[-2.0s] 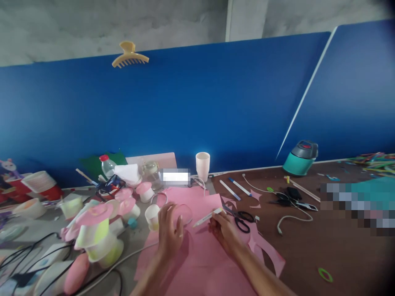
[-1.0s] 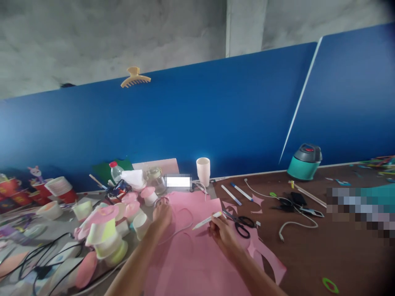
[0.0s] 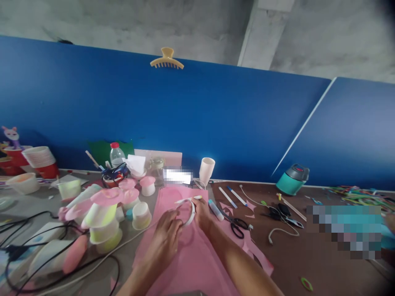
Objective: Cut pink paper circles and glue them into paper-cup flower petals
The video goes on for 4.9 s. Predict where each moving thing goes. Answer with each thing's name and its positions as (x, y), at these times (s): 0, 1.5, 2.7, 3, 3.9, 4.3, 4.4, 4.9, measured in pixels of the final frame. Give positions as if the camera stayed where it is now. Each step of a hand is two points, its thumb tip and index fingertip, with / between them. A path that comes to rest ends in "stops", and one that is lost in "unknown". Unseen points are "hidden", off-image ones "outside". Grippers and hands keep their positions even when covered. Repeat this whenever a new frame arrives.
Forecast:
thin tape ring: (186, 212) (193, 230) (184, 230) stops
white pen with yellow end: (188, 200) (210, 209) (192, 215) stops
left hand: (177, 227)/(183, 227) (179, 227)/(187, 222) (172, 222)/(178, 217) (170, 216)/(176, 211) (171, 216)/(177, 213) (180, 228)/(185, 220) (182, 230)/(186, 221) (183, 231)/(186, 222)
right hand: (190, 194)/(189, 192) (200, 225)/(201, 213) (186, 243)/(184, 225) (185, 245)/(184, 227) (186, 244)/(184, 227) (186, 243)/(183, 225) (189, 244)/(183, 225) (196, 243)/(186, 228)

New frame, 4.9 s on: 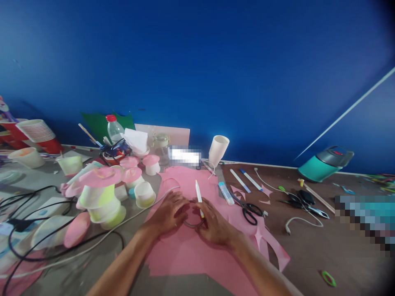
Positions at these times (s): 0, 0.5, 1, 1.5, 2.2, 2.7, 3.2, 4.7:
white pen with yellow end: (199, 198) (199, 198) (217, 189) (218, 193) (206, 196) (214, 199) (214, 215) (192, 254)
left hand: (189, 213)/(193, 205) (195, 227)/(196, 200) (193, 227)/(192, 197) (193, 228)/(191, 197) (194, 228)/(191, 196) (192, 227)/(191, 197) (191, 226)/(192, 198) (189, 224)/(193, 199)
right hand: (202, 226)/(192, 211) (198, 224)/(192, 212) (209, 208)/(207, 192) (224, 193)/(213, 193) (209, 192)/(202, 200) (215, 194)/(214, 209) (215, 216)/(210, 217) (193, 262)/(185, 257)

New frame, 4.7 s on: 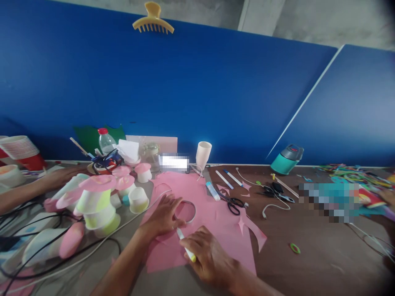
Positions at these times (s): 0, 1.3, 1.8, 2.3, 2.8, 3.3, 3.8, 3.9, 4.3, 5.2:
white pen with yellow end: (186, 245) (189, 189) (193, 199) (194, 202) (195, 203) (197, 201) (205, 193) (208, 192) (176, 204) (162, 206)
right hand: (187, 251)/(180, 248) (191, 183)/(189, 195) (190, 214)/(187, 201) (195, 220)/(187, 204) (194, 216)/(188, 206) (196, 214)/(190, 202) (204, 210)/(199, 194) (208, 194)/(204, 191) (173, 198)/(177, 206) (159, 209)/(168, 213)

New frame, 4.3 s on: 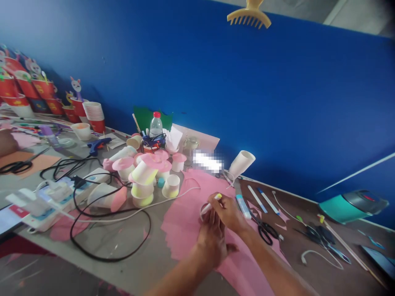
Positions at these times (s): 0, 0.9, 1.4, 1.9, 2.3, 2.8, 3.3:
thin tape ring: (207, 213) (208, 213) (208, 214) (208, 213) (212, 211) (210, 189) (207, 186)
white pen with yellow end: (211, 204) (190, 199) (203, 193) (238, 203) (272, 212) (242, 213) (236, 214)
left hand: (241, 245)/(225, 215) (238, 247)/(225, 225) (242, 247)/(223, 214) (238, 241)/(223, 214) (216, 222)/(221, 214) (211, 189)/(210, 185) (206, 188)/(206, 184)
right hand: (210, 196)/(210, 206) (190, 201)/(200, 208) (203, 185)/(209, 194) unknown

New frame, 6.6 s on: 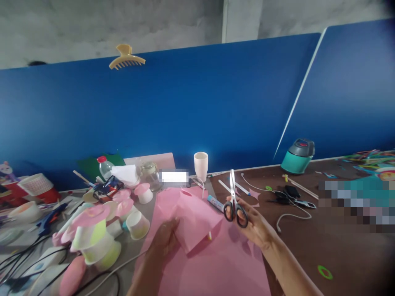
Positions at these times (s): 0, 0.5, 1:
pink paper sheet: (190, 218) (184, 216) (179, 207)
black-handled scissors: (234, 204) (213, 234) (205, 242)
left hand: (182, 217)/(184, 215) (175, 214)/(175, 208) (166, 211)/(166, 205)
right hand: (238, 209)/(228, 203) (218, 243)/(204, 239) (201, 250)/(202, 252)

